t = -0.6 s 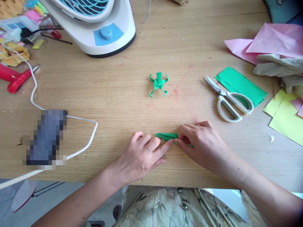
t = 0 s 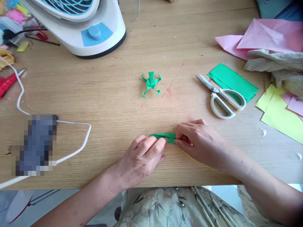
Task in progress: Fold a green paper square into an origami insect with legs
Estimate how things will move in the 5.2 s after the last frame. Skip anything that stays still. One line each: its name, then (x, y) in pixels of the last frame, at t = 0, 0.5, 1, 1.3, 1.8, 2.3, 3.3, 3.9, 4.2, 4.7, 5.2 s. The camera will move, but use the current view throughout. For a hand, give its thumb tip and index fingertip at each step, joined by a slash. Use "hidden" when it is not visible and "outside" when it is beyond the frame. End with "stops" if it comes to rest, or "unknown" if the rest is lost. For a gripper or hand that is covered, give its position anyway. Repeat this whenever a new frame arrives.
partly folded green origami paper: (169, 137) (173, 137) (176, 138) (176, 136) (178, 136) stops
left hand: (163, 153)/(170, 142) (164, 156)/(173, 143) (166, 156)/(175, 140) (166, 156)/(176, 141) (167, 157)/(178, 140) (173, 164)/(176, 140) (175, 169)/(180, 142) (175, 171)/(179, 141) stops
right hand: (180, 139)/(184, 143) (184, 138)/(182, 139) (186, 144)/(186, 146) (184, 141)/(187, 147) (189, 141)/(190, 144) (187, 145)/(185, 144) (188, 143)/(189, 144) (192, 144)/(188, 145) (198, 153)/(184, 147) (192, 157)/(180, 149) (187, 160)/(179, 148)

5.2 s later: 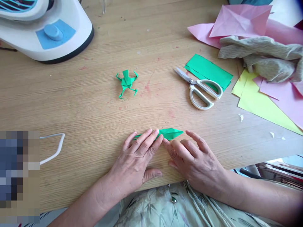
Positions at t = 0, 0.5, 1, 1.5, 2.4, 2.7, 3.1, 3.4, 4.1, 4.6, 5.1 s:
partly folded green origami paper: (164, 133) (163, 134) (163, 132) (162, 133) (156, 137) stops
left hand: (163, 172)/(163, 138) (163, 171)/(163, 138) (163, 170)/(162, 138) (157, 167)/(158, 137) (150, 158)/(155, 142) (147, 157)/(155, 143) (146, 149)/(152, 136) (150, 147)/(153, 135) (148, 146)/(153, 134) (151, 138)/(155, 125) (155, 148)/(163, 120)
right hand: (172, 158)/(164, 147) (176, 159)/(171, 140) (172, 159)/(168, 141) (172, 136)/(172, 135) (169, 140)/(156, 139) (171, 142)/(156, 139) (170, 141)/(156, 139) (170, 141)/(155, 138) (171, 144)/(156, 141) stops

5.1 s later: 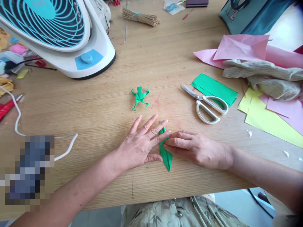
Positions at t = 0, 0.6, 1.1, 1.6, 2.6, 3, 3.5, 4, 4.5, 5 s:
partly folded green origami paper: (165, 148) (165, 146) (166, 148) (165, 147) (165, 148) (165, 148) (164, 146) (168, 145) (175, 156) (171, 140)
left hand: (163, 158)/(171, 132) (164, 146)/(168, 121) (160, 168)/(164, 151) (157, 177)/(165, 159) (161, 177)/(170, 158) (158, 141)/(158, 140) (160, 143)/(162, 142) (170, 145)/(163, 129) (179, 159)/(179, 153) (173, 141)/(175, 141)
right hand: (178, 155)/(165, 149) (177, 155)/(164, 149) (177, 155)/(165, 151) (177, 155)/(165, 151) (176, 153)/(164, 149) (176, 147)/(164, 146) (172, 145)/(169, 147) (173, 145)/(170, 124) (173, 148)/(154, 137) (166, 136)/(169, 134)

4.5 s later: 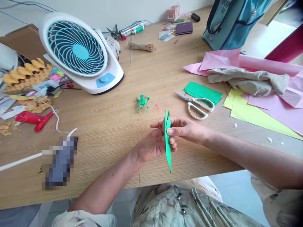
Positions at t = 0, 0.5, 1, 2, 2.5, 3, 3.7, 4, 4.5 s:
partly folded green origami paper: (168, 139) (167, 131) (159, 126) (158, 129) (159, 132) (162, 130) (159, 130) (159, 132) (158, 133)
left hand: (169, 137)/(171, 138) (167, 130)/(170, 132) (163, 127)/(163, 127) (163, 129)/(158, 134) (164, 132)/(161, 137) (160, 127)/(165, 133) (164, 133)/(161, 135) stops
right hand: (164, 131)/(153, 128) (162, 128)/(166, 128) (162, 129)/(163, 125) (160, 129)/(164, 127) (164, 125)/(165, 123) (162, 130)/(167, 128) (161, 131)/(164, 127) (162, 131)/(165, 126) (163, 132)/(164, 131)

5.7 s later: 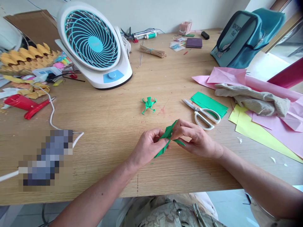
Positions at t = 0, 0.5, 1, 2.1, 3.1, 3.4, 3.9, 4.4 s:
partly folded green origami paper: (166, 138) (166, 140) (165, 137) (167, 140) (169, 137) (169, 136) (168, 134) (164, 131)
left hand: (170, 140)/(168, 142) (173, 142)/(170, 143) (173, 138)/(168, 141) (175, 144)/(170, 144) (176, 141)/(171, 138) (172, 140)/(170, 142) (169, 140)/(167, 142) (165, 136)/(163, 138)
right hand: (176, 140)/(172, 143) (179, 140)/(173, 146) (178, 136)/(177, 139) (177, 142)/(178, 146) (175, 136)/(177, 139) (175, 137)/(176, 140) (174, 139)/(177, 142) (174, 138)/(170, 136)

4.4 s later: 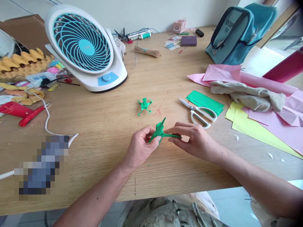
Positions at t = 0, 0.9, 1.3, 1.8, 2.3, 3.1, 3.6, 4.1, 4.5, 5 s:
partly folded green origami paper: (160, 132) (149, 130) (162, 133) (166, 132) (168, 131) (163, 134) (160, 136) (161, 134) (161, 135) (161, 138)
left hand: (161, 137)/(159, 140) (153, 130)/(149, 134) (167, 136)/(167, 138) (169, 137)/(168, 141) (168, 137)/(165, 139) (169, 137)/(162, 140) (166, 137)/(160, 141) (165, 136)/(157, 143) (165, 137)/(160, 142) (166, 140)/(161, 143)
right hand: (170, 139)/(165, 137) (182, 128)/(177, 134) (165, 139)/(168, 136) (166, 140)/(170, 134) (166, 138)/(171, 136) (166, 138)/(169, 138) (170, 130)/(171, 136) (167, 136)/(167, 134) (168, 135)/(170, 138) (172, 134)/(174, 139)

